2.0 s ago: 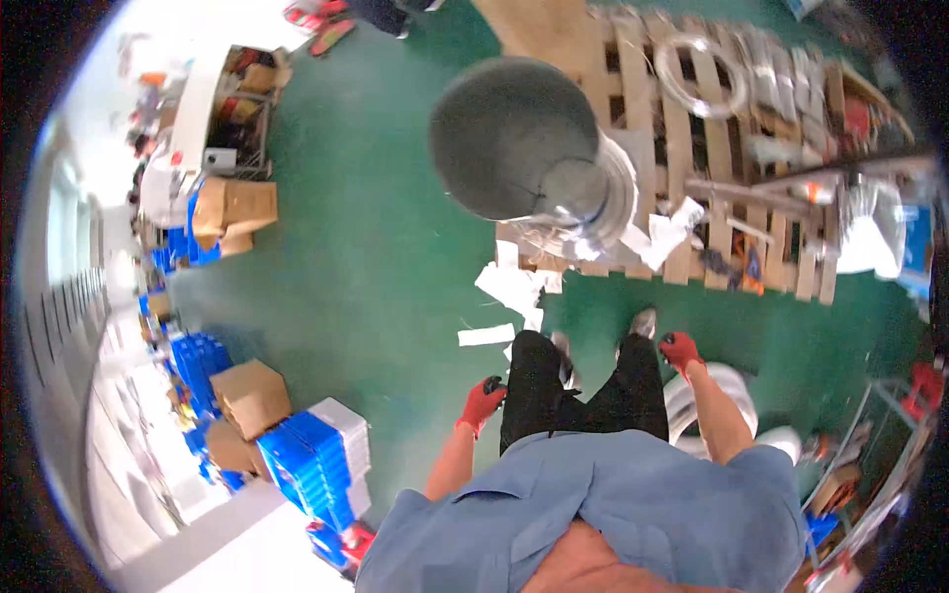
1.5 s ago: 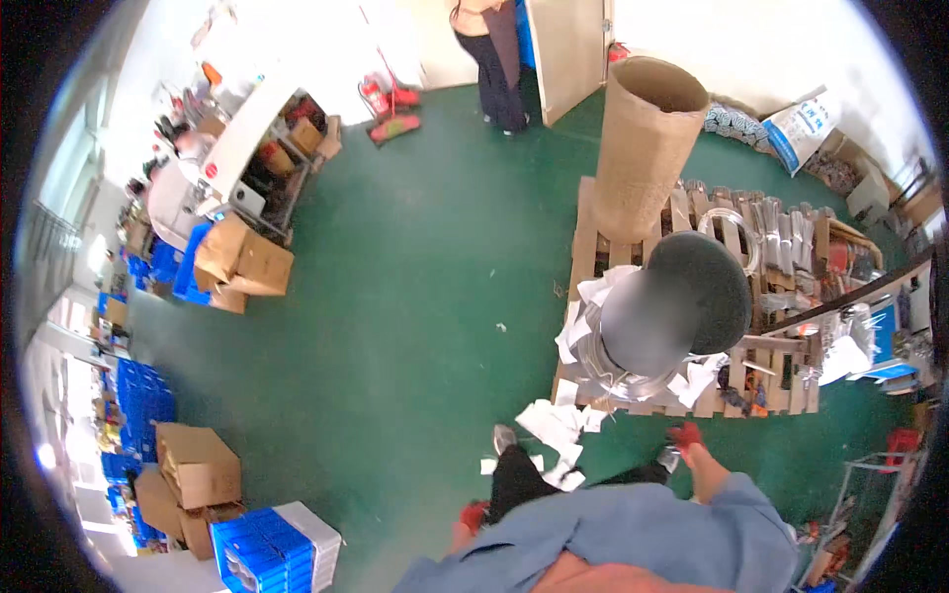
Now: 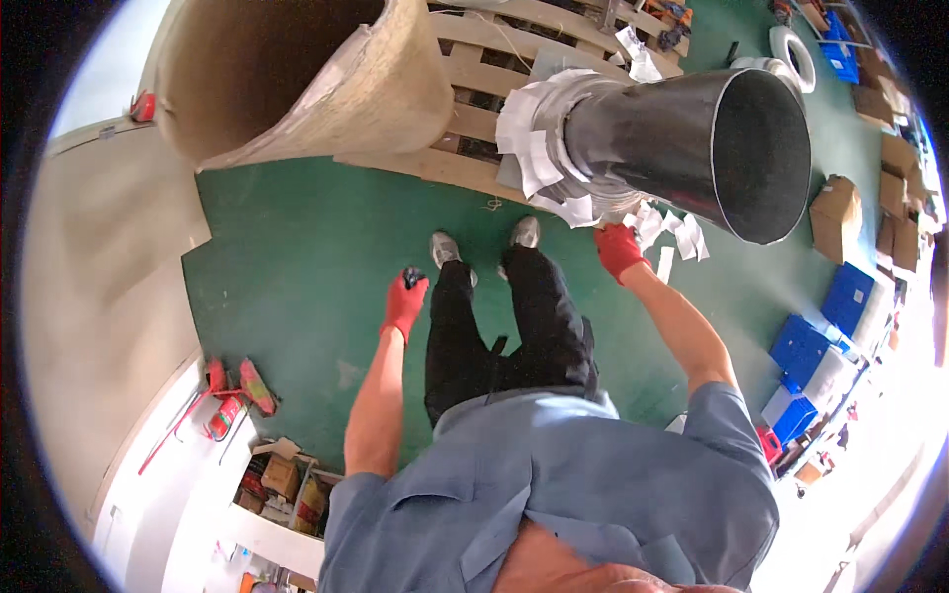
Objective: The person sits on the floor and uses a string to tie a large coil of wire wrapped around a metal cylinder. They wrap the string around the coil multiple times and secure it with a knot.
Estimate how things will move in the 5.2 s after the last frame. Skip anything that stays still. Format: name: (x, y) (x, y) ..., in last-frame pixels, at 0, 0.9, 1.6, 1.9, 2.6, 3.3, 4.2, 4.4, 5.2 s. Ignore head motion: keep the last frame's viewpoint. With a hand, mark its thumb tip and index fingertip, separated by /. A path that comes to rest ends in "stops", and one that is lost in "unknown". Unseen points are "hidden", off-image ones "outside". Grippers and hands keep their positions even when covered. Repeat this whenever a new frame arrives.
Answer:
beige string: (497, 33) (497, 33) (497, 33) (497, 33) (497, 33) (497, 33) (497, 33) (497, 33) (506, 64)
large silver wire coil: (560, 148) (563, 155) (580, 112) (576, 115) (580, 115) (568, 116) (561, 130) (565, 127) (568, 126)
white wrapping paper piece: (515, 130) (515, 130) (515, 130) (515, 130) (515, 130) (514, 147) (508, 154) stops
left hand: (425, 280)/(417, 276) (539, 125)/(537, 116) (539, 64)/(535, 72) (544, 92)/(532, 83) (545, 98)/(540, 91) (527, 116)/(522, 114) (504, 149)/(501, 142) (505, 151)/(508, 140) (533, 88)/(540, 80)
right hand: (600, 250)/(603, 241) (560, 121)/(564, 116) (571, 119)/(575, 115) (573, 117)/(577, 116) (576, 108)/(578, 106) (571, 116)/(573, 114) (566, 117)/(569, 116) (569, 121)/(572, 118) (572, 109)/(576, 103)

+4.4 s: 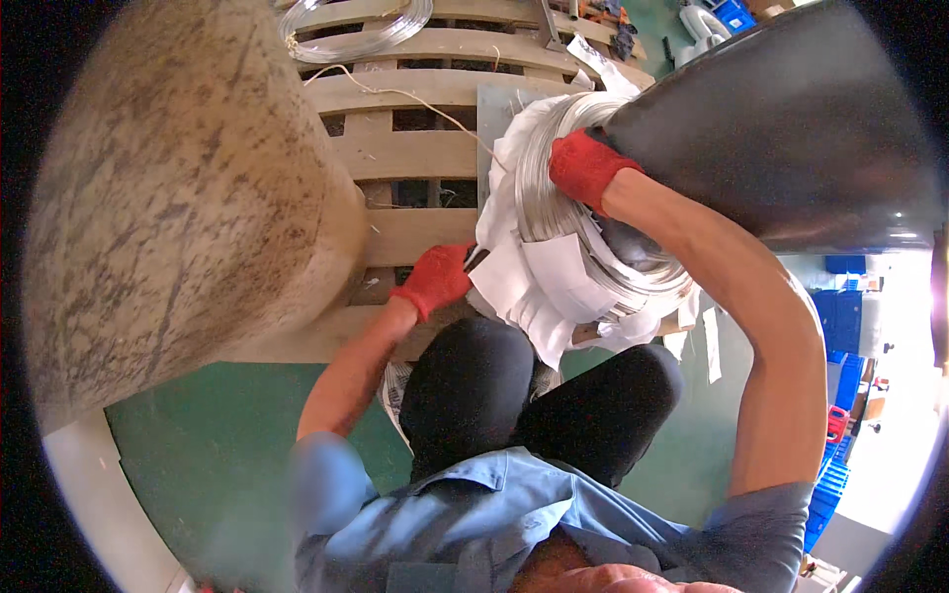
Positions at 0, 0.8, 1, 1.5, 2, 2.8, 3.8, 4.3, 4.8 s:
beige string: (415, 99) (438, 126) (430, 106) (420, 156) (520, 140) (554, 144) (549, 154) (521, 150) (540, 138)
large silver wire coil: (546, 205) (557, 201) (558, 215) (532, 222) (546, 213) stops
left hand: (486, 268)/(482, 249) (493, 150)/(498, 135) (480, 142)/(483, 125) (442, 141)/(461, 140) (494, 135)/(501, 125) (549, 168)/(557, 157) (531, 141)/(532, 140) (526, 136)/(523, 121) (521, 146)/(522, 125)
right hand: (577, 179)/(578, 175) (585, 152)/(586, 141) (542, 164)/(552, 155) (504, 154)/(517, 153) (642, 134)/(636, 129) (542, 18)/(561, 7) (579, 210)/(576, 202) (544, 138)/(538, 131) (581, 126)/(571, 118)

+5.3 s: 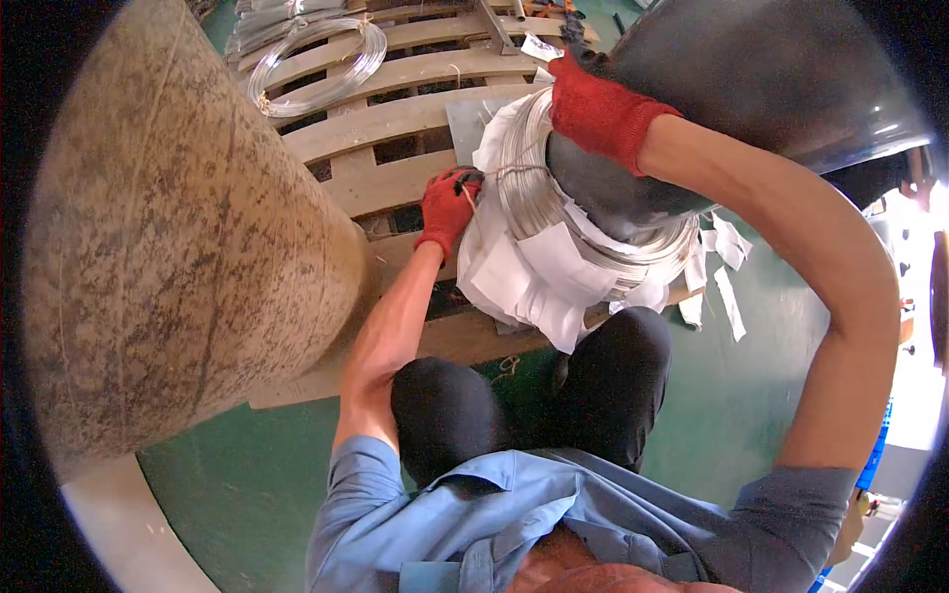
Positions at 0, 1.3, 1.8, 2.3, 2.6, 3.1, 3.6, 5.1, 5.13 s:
beige string: (512, 169) (512, 175) (521, 187) (499, 183) (506, 183) (514, 199) (513, 197) (499, 187) (496, 187)
white wrapping paper piece: (489, 270) (489, 270) (508, 271) (451, 321) (417, 318) stops
white wrapping paper piece: (553, 285) (553, 285) (553, 285) (553, 285) (553, 285) (531, 310) (506, 306) (466, 312) (466, 312)
left hand: (477, 180)/(475, 172) (489, 250)/(483, 244) (456, 298)/(442, 295) (408, 359)/(387, 346) (487, 283)/(467, 265) (532, 275)/(531, 265) (493, 338)/(495, 320) (496, 220)/(496, 188) (496, 222)/(496, 190)
right hand: (581, 116)/(586, 102) (541, 67)/(527, 76) (530, 56)/(523, 72) (529, 55)/(521, 49) (535, 51)/(520, 53) (533, 73)/(519, 77) (525, 68)/(509, 72) (500, 73)/(506, 74) (498, 77)/(506, 78)

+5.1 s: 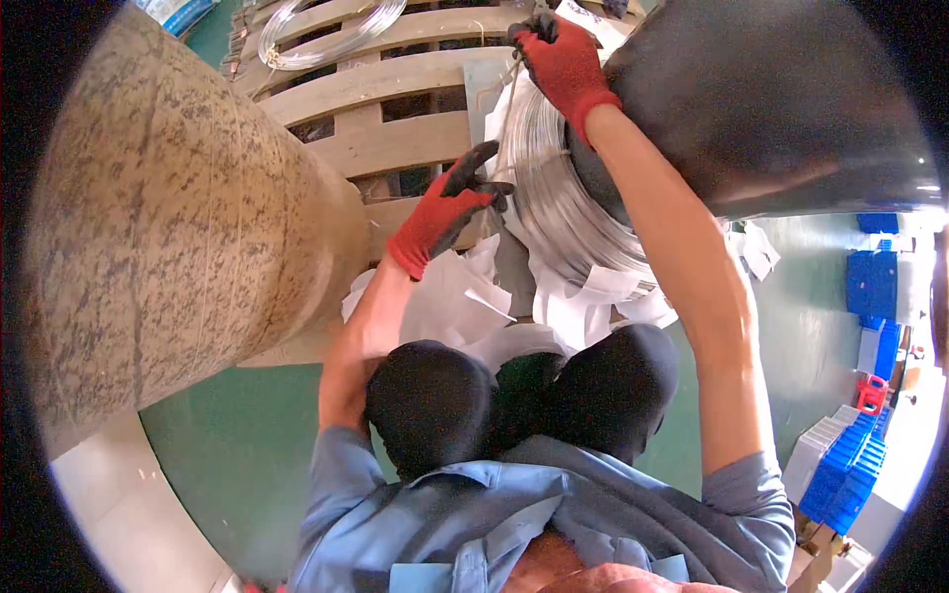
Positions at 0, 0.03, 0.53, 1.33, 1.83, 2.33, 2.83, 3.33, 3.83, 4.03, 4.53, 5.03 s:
beige string: (504, 156) (501, 156) (496, 162) (533, 147) (508, 151) (493, 149) (507, 154) (505, 159) (494, 166) (496, 167) (517, 154) (535, 158)
left hand: (496, 193)/(501, 157) (495, 196)/(500, 159) (466, 206)/(467, 176) (492, 109)/(517, 122) (423, 141)/(449, 152) (369, 156)/(384, 146) (393, 150)/(401, 144) (403, 155)/(419, 146) (424, 178)/(417, 180) (497, 175)/(501, 194) (498, 148)/(507, 141) (496, 143)/(514, 139)
right hand: (514, 29)/(522, 31) (512, 33)/(523, 35) (509, 45)/(524, 39) (570, 100)/(576, 95) (547, 168)/(539, 152) (551, 103)/(558, 94) (529, 108)/(528, 112) (547, 186)/(554, 168) (535, 171)/(544, 161) (531, 169)/(540, 160) (536, 131)/(551, 128) (523, 3)/outside

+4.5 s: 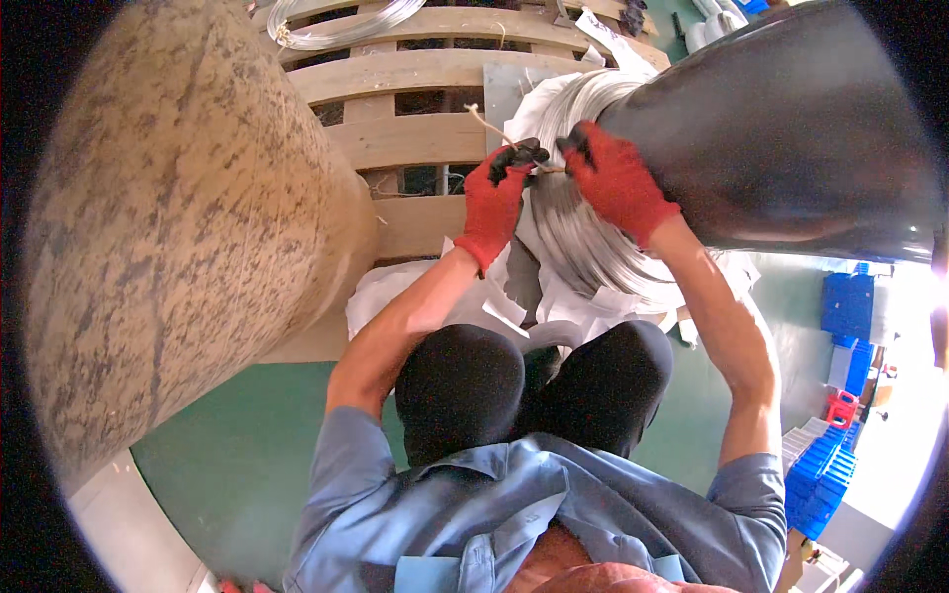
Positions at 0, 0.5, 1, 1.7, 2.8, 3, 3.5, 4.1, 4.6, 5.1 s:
beige string: (543, 166) (554, 171) (550, 170) (552, 172) (552, 171) (554, 168) (554, 169) (550, 156) (538, 156) (526, 146)
left hand: (523, 158)/(530, 151) (518, 151)/(535, 149) (516, 148)/(532, 146) (515, 148)/(533, 145) (523, 153)/(537, 148) (522, 150)/(537, 146) (521, 159)/(536, 144) (549, 161)/(555, 150) (524, 152)/(532, 154) (517, 158)/(531, 155)
right hand: (568, 148)/(580, 146) (577, 21)/outside (572, 126)/(577, 126) (575, 129)/(577, 131) (578, 128)/(589, 117) (575, 120)/(584, 118) (571, 126)/(569, 123) (559, 138)/(557, 135) (562, 176)/(567, 164) (567, 152)/(583, 147)

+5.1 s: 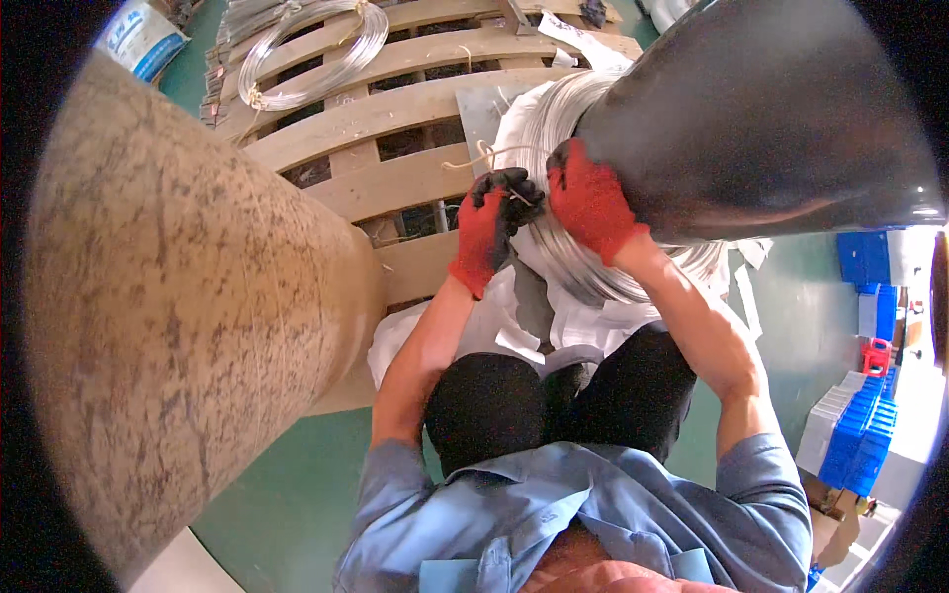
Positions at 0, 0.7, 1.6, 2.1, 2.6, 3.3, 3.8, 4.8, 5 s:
beige string: (512, 170) (531, 176) (532, 186) (546, 175) (532, 167) (521, 183) (528, 198) (521, 212) (507, 208)
left hand: (505, 184)/(519, 178) (542, 185)/(540, 179) (535, 193)/(535, 175) (545, 205)/(548, 185) (524, 176)/(516, 163) (522, 183)/(509, 169) (478, 197)/(506, 204) (487, 201)/(506, 218) (485, 208)/(509, 215)
right hand: (552, 169)/(567, 160) (513, 151)/(515, 130) (561, 232)/(561, 219) (564, 183)/(566, 173) (551, 175)/(549, 150) (528, 165)/(529, 155) (544, 163)/(537, 156) (538, 177)/(532, 168) (534, 176)/(538, 166)

